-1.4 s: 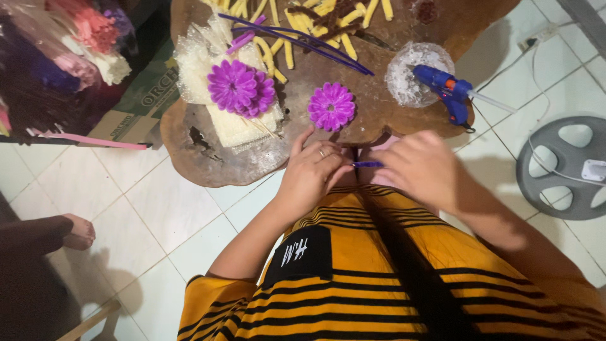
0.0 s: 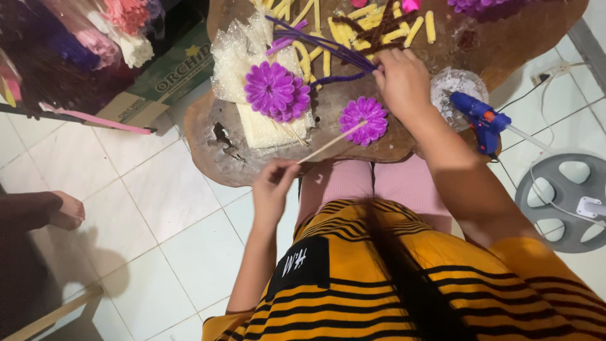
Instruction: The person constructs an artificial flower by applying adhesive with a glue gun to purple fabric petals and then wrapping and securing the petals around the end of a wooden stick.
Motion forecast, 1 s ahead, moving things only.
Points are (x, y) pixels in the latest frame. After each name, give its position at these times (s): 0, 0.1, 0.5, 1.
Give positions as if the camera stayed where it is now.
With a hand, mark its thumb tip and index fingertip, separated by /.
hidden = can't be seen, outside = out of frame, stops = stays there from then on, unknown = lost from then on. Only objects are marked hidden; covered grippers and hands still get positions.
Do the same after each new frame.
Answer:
thin wooden stick: (330, 143) (341, 144) (381, 125) hidden
long dark purple pipe cleaner: (327, 46) (336, 41) (385, 138) (433, 182)
left hand: (297, 167)/(298, 166) (308, 164)/(309, 163) (355, 132)/(349, 139) (411, 185)/(411, 183)
right hand: (377, 73)/(379, 63) (378, 71)/(378, 60) (428, 160)/(421, 153) (430, 187)/(418, 176)

